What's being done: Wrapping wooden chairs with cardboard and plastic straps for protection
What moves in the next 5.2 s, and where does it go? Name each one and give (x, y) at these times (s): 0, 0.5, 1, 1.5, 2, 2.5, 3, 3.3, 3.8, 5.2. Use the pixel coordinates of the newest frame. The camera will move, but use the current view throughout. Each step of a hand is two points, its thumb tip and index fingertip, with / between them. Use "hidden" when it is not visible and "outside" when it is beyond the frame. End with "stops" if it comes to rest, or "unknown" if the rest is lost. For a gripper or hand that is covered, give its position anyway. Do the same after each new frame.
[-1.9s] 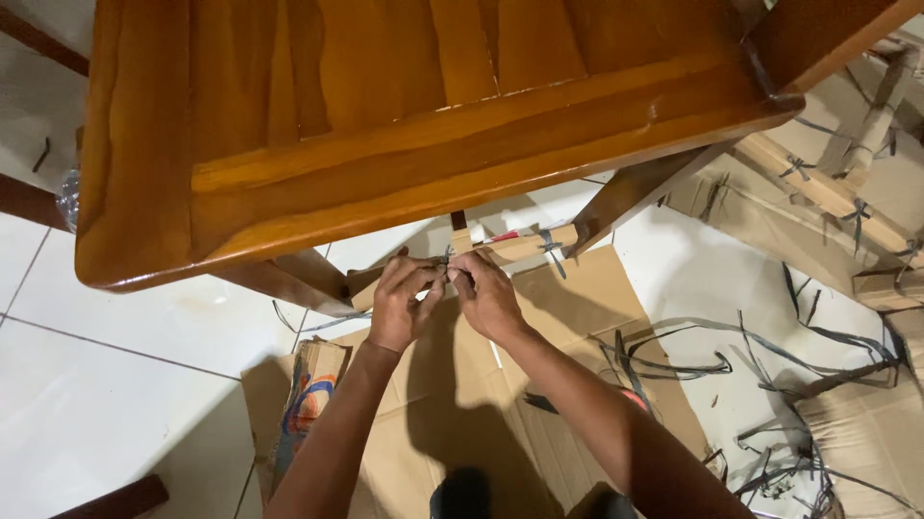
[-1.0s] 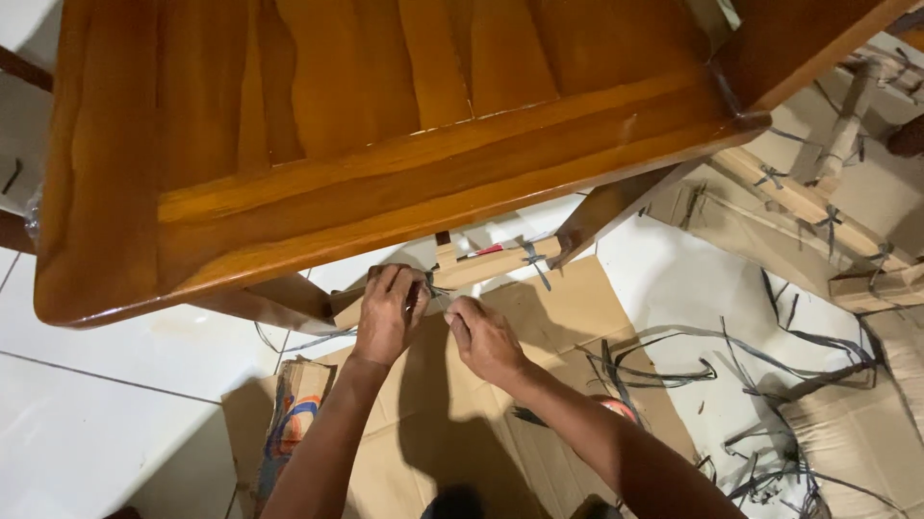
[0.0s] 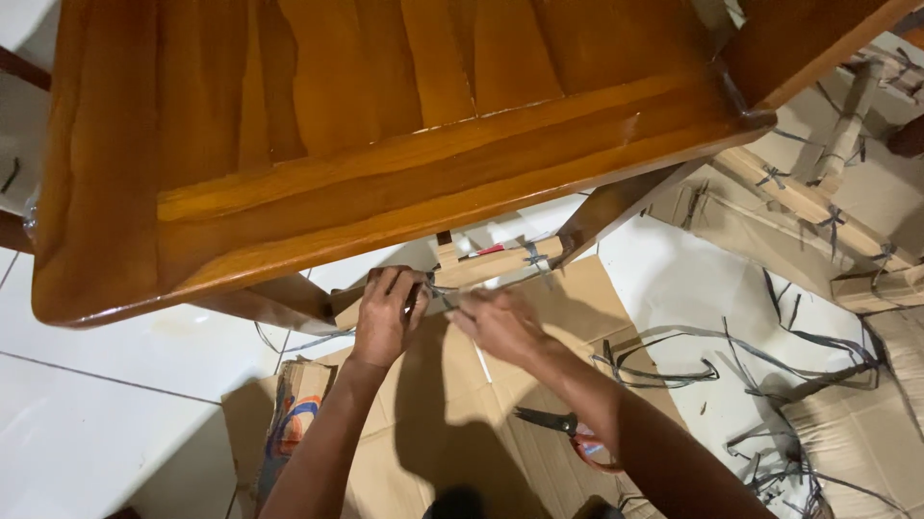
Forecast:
glossy brown wooden chair: (383, 108) (387, 108) (371, 85) (332, 65) (365, 14) (365, 14) (365, 14) outside outside (332, 4)
black plastic strap: (433, 285) (466, 274) stops
left hand: (424, 290)/(426, 282) (388, 302)/(382, 276) (377, 287)/(361, 277) (416, 278)/(410, 265) (448, 322)/(430, 269) (475, 387)/(472, 358) (358, 337)/(328, 307) (351, 323)/(334, 298) (393, 329)/(369, 313) (385, 326)/(356, 304)
right hand: (459, 313)/(468, 317) (494, 265)/(487, 241) (506, 246)/(493, 230) (527, 236)/(511, 188) (609, 383)/(585, 333) (582, 438)/(580, 385) (571, 477)/(568, 455) (571, 481)/(568, 463) (561, 482)/(553, 458) (550, 471)/(547, 446)

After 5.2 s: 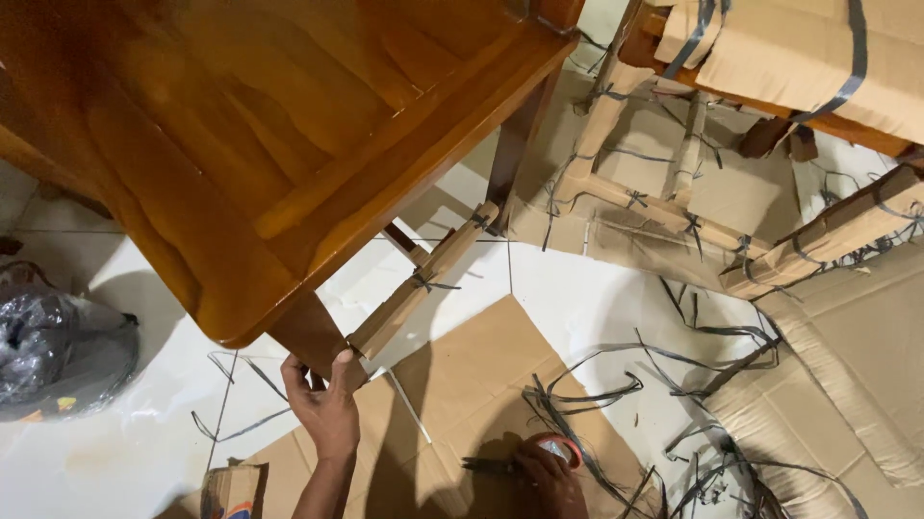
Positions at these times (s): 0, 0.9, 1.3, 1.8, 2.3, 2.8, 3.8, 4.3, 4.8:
glossy brown wooden chair: (274, 108) (287, 81) (282, 83) (326, 78) (402, 102) (409, 95) (416, 93) (397, 91) (399, 85)
left hand: (347, 356)/(317, 345) (356, 355)/(325, 345) (358, 348)/(324, 336) (423, 325)/(390, 322) (503, 322)/(463, 323) (465, 335)/(442, 311) (139, 69)/(153, 53) (97, 107)/(114, 95) (103, 114)/(127, 105)
right hand: (525, 480)/(517, 456) (446, 201)/(478, 185) (434, 151)/(428, 160) (494, 93)/(484, 109) (591, 99)/(566, 131) (591, 103)/(547, 100) (588, 204)/(572, 151) (593, 203)/(571, 150) (622, 170)/(590, 141)

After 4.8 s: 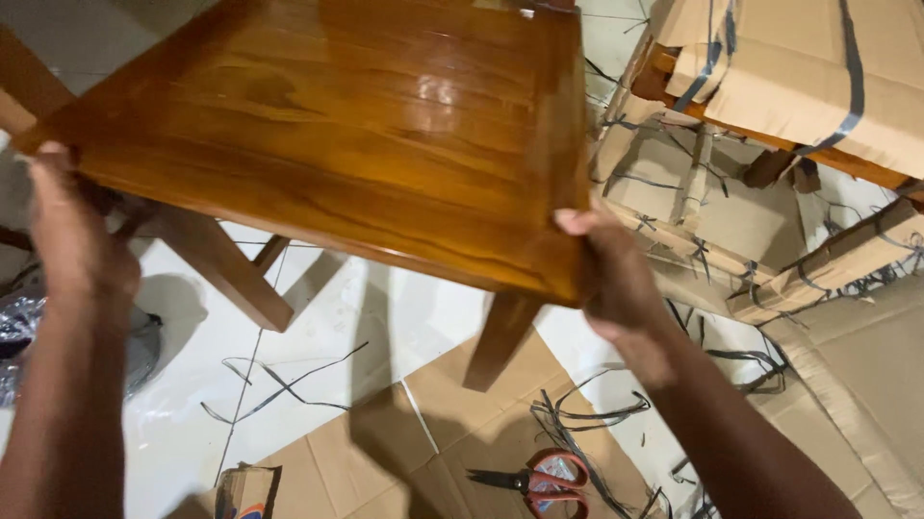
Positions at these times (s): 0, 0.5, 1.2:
glossy brown wooden chair: (361, 123) (383, 121) (396, 121)
left hand: (49, 154)/(89, 142) (101, 175)/(129, 180) (203, 226)/(155, 206)
right hand: (565, 226)/(552, 186) (625, 171)/(609, 171) (631, 171)/(605, 168)

